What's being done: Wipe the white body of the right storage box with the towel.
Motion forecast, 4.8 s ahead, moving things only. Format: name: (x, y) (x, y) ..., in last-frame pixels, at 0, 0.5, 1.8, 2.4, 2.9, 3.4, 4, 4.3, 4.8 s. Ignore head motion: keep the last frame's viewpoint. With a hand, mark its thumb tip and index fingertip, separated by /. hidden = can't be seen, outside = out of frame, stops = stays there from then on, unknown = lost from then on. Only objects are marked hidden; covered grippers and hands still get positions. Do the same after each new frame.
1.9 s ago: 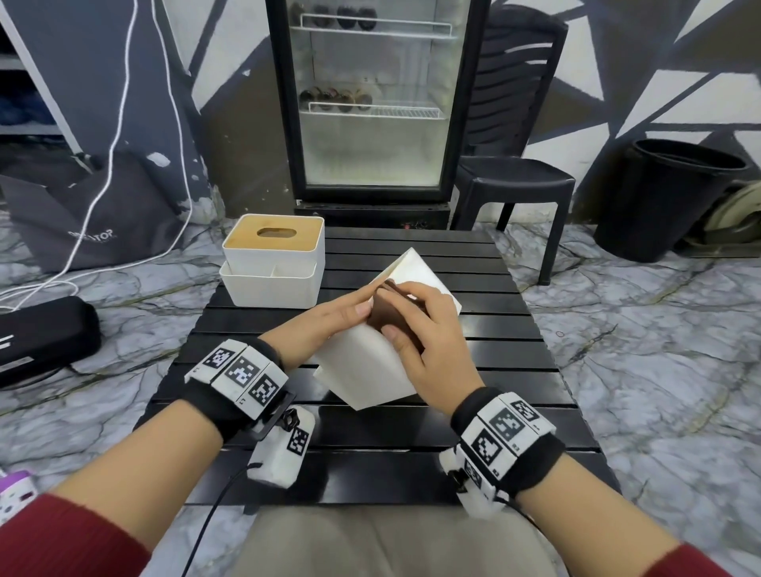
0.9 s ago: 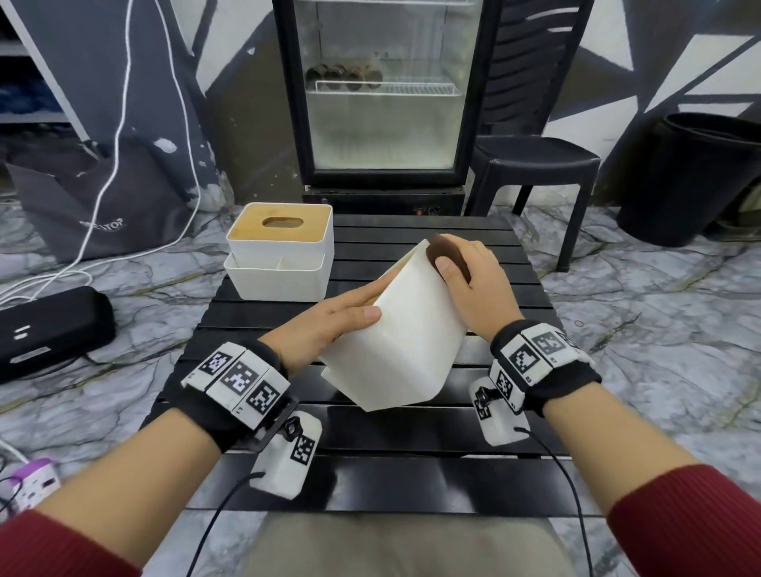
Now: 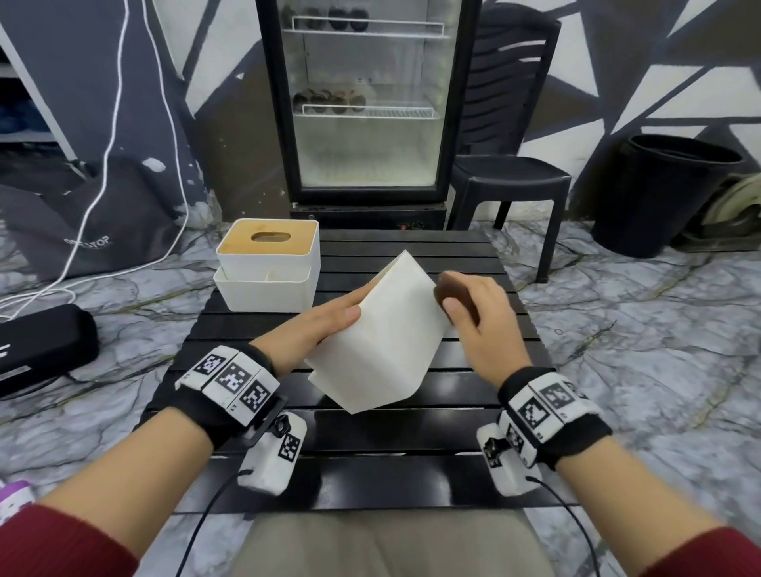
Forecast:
white storage box with wooden lid: (383, 337) (367, 349) (384, 333) (386, 327) (361, 344) (349, 349) (358, 349) (356, 346) (355, 343)
folded brown towel: (453, 292) (376, 319) (435, 273) (448, 278) (421, 315) (397, 358) (407, 335) (420, 307) (427, 292)
left hand: (369, 306)/(387, 282) (363, 301)/(389, 286) (361, 311)/(381, 280) (353, 338)/(377, 283) (364, 304)/(359, 258) (352, 319)/(351, 275) (345, 325)/(368, 280) (344, 326)/(367, 279) (339, 322)/(363, 277)
right hand: (447, 300)/(442, 276) (371, 333)/(369, 295) (432, 278)/(424, 260) (442, 283)/(436, 257) (418, 329)/(412, 292) (391, 375)/(383, 338) (401, 343)/(394, 314) (413, 312)/(409, 289) (420, 294)/(415, 275)

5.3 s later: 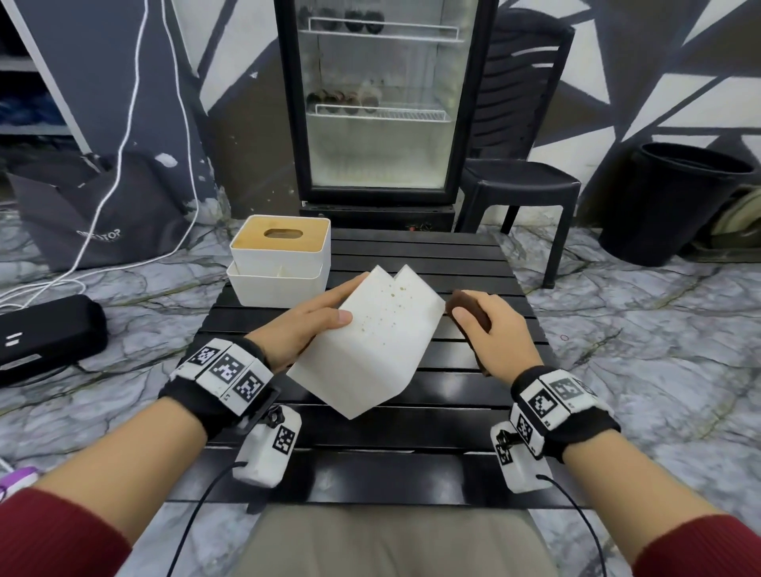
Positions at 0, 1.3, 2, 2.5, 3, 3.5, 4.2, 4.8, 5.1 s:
white storage box with wooden lid: (371, 341) (371, 344) (370, 340) (369, 346) (361, 355) (369, 347) (368, 343) (366, 342) (349, 353)
folded brown towel: (465, 307) (423, 283) (448, 295) (409, 310) (378, 330) (395, 285) (412, 271) (439, 293) (356, 326)
left hand: (354, 317)/(377, 275) (360, 322)/(383, 278) (351, 316)/(371, 277) (366, 318)/(380, 281) (370, 310)/(388, 279) (368, 319)/(382, 282) (361, 313)/(375, 276) (349, 312)/(369, 276) (347, 306)/(367, 279)
right hand: (458, 308)/(453, 291) (417, 291)/(416, 265) (441, 297)/(437, 281) (400, 319)/(399, 295) (374, 340)/(368, 305) (391, 296)/(386, 265) (411, 277)/(408, 252) (434, 295)/(430, 273) (356, 340)/(350, 305)

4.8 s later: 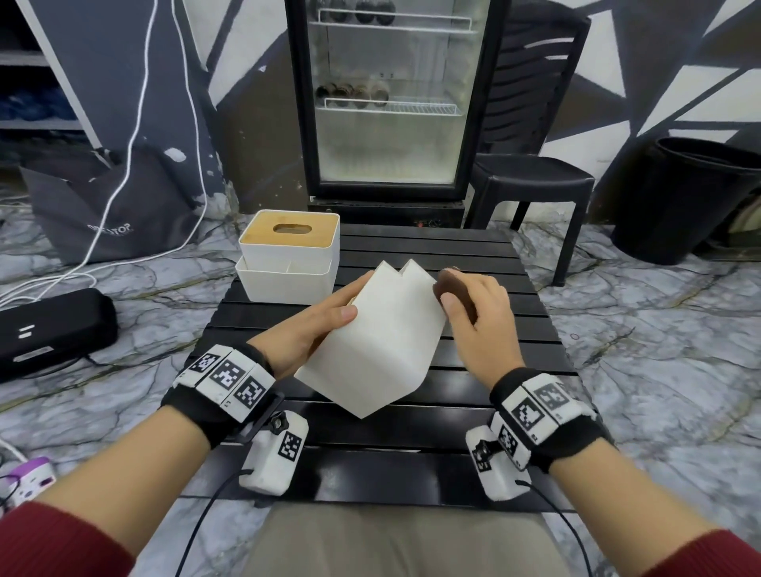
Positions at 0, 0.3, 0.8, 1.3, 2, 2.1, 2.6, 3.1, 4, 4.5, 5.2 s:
white storage box with wooden lid: (377, 340) (360, 351) (370, 342) (377, 336) (393, 321) (392, 316) (375, 332) (375, 339) (401, 346) (406, 346) (391, 354)
folded brown towel: (452, 290) (368, 324) (392, 288) (426, 268) (451, 268) (455, 271) (428, 336) (417, 355) (469, 295) (485, 300) (427, 332)
left hand: (361, 310)/(381, 273) (358, 304)/(379, 276) (358, 307)/(381, 270) (365, 307)/(380, 271) (355, 352)/(381, 271) (358, 356)/(383, 264) (372, 310)/(371, 271) (362, 337)/(366, 290) (378, 343)/(395, 293) stops
right hand: (447, 293)/(443, 270) (368, 339)/(362, 302) (392, 302)/(380, 268) (429, 273)/(418, 250) (446, 272)/(441, 240) (449, 276)/(445, 242) (423, 349)/(411, 313) (409, 369)/(394, 332) (464, 300)/(457, 276) (477, 297)/(468, 287) (416, 342)/(413, 314)

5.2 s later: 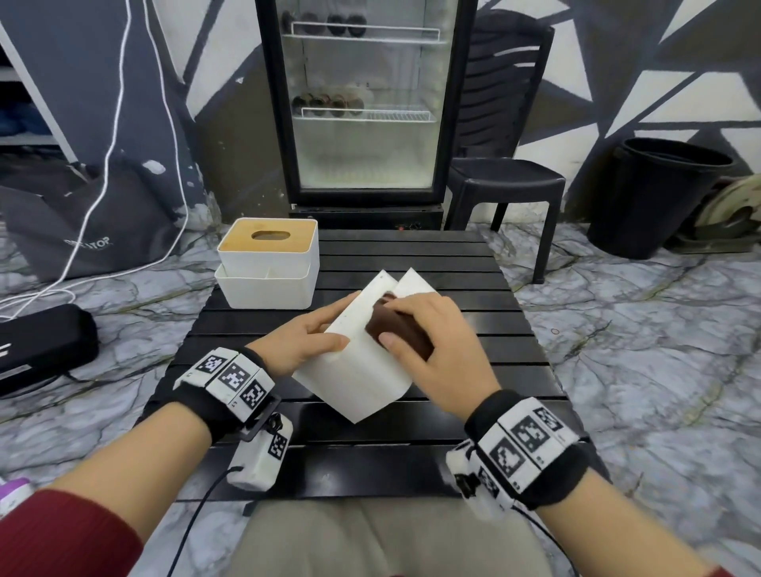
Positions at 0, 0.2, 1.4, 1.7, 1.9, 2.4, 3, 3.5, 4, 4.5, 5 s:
white storage box with wooden lid: (365, 350) (353, 357) (377, 345) (377, 345) (380, 346) (375, 350) (363, 353) (372, 346) (361, 344) stops
folded brown towel: (396, 326) (372, 337) (428, 277) (440, 284) (454, 297) (434, 309) (384, 323) (410, 284) (407, 276) (384, 290) (407, 294)
left hand: (353, 343)/(371, 294) (350, 345)/(369, 296) (352, 344)/(375, 294) (351, 344)/(372, 295) (356, 346)/(378, 295) (359, 345)/(380, 294) (350, 344)/(371, 293) (351, 345)/(369, 295) (341, 331)/(345, 286) (385, 354)/(334, 282) (379, 362)/(361, 290)
right hand: (385, 335)/(382, 310) (367, 351)/(367, 316) (426, 280)/(418, 257) (436, 286)/(426, 265) (450, 295)/(441, 277) (431, 315)/(422, 290) (385, 336)/(376, 299) (411, 295)/(404, 264) (403, 281)/(399, 253) (381, 293)/(381, 266) (402, 298)/(396, 272)

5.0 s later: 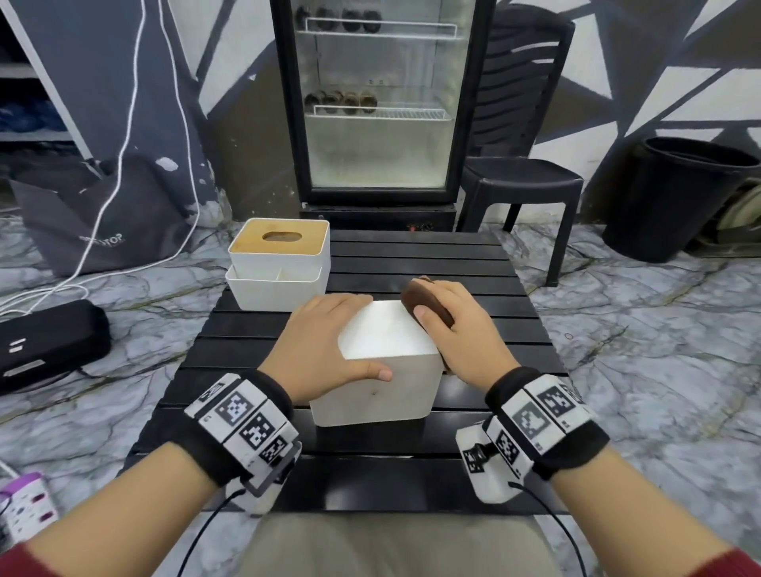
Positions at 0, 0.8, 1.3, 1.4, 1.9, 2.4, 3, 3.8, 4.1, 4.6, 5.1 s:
white storage box with wooden lid: (378, 359) (386, 354) (382, 359) (382, 358) (382, 355) (387, 352) (387, 355) (394, 342) stops
folded brown towel: (423, 302) (428, 351) (447, 330) (445, 326) (432, 325) (437, 306) (432, 329) (439, 295) (448, 308) (450, 350) (443, 342)
left hand: (394, 375)/(375, 296) (338, 329)/(341, 291) (375, 290)/(384, 288) (379, 285)/(382, 281) (382, 289)/(383, 280) (386, 288)/(386, 279) (390, 291)/(384, 283) (413, 289)/(402, 285) stops
right hand: (418, 307)/(411, 279) (419, 358)/(406, 324) (435, 339)/(438, 321) (437, 334)/(438, 317) (415, 328)/(408, 310) (422, 304)/(416, 286) (427, 336)/(414, 307) (435, 300)/(420, 279) (451, 317)/(440, 289) (442, 357)/(426, 331) (427, 343)/(414, 321)

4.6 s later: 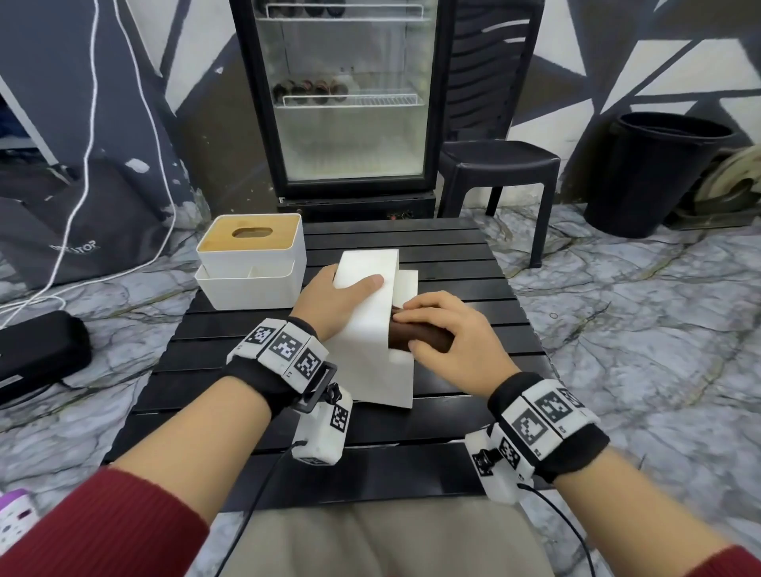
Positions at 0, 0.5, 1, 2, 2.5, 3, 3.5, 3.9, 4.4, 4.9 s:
white storage box with wooden lid: (370, 331) (369, 331) (369, 330) (374, 331) (375, 330) (377, 336) (366, 339) (357, 341) (386, 323) (394, 346)
folded brown towel: (416, 335) (411, 328) (412, 344) (413, 337) (444, 344) (506, 374) (497, 374) hidden hidden hidden
left hand: (377, 272)/(366, 277) (378, 273)/(368, 276) (378, 271)/(367, 276) (394, 285)/(379, 289) (400, 292)/(384, 289) (382, 308)/(395, 268) (333, 293)/(310, 260) (323, 281)/(321, 289) (346, 333)/(326, 297) (362, 379)/(335, 357)
right hand: (413, 344)/(394, 319) (398, 330)/(384, 310) (397, 346)/(385, 321) (402, 343)/(388, 321) (450, 353)/(433, 337) (512, 392)/(505, 375) (427, 292)/(431, 276) (384, 290)/(409, 272) (414, 332)/(435, 294) (438, 381)/(453, 355)

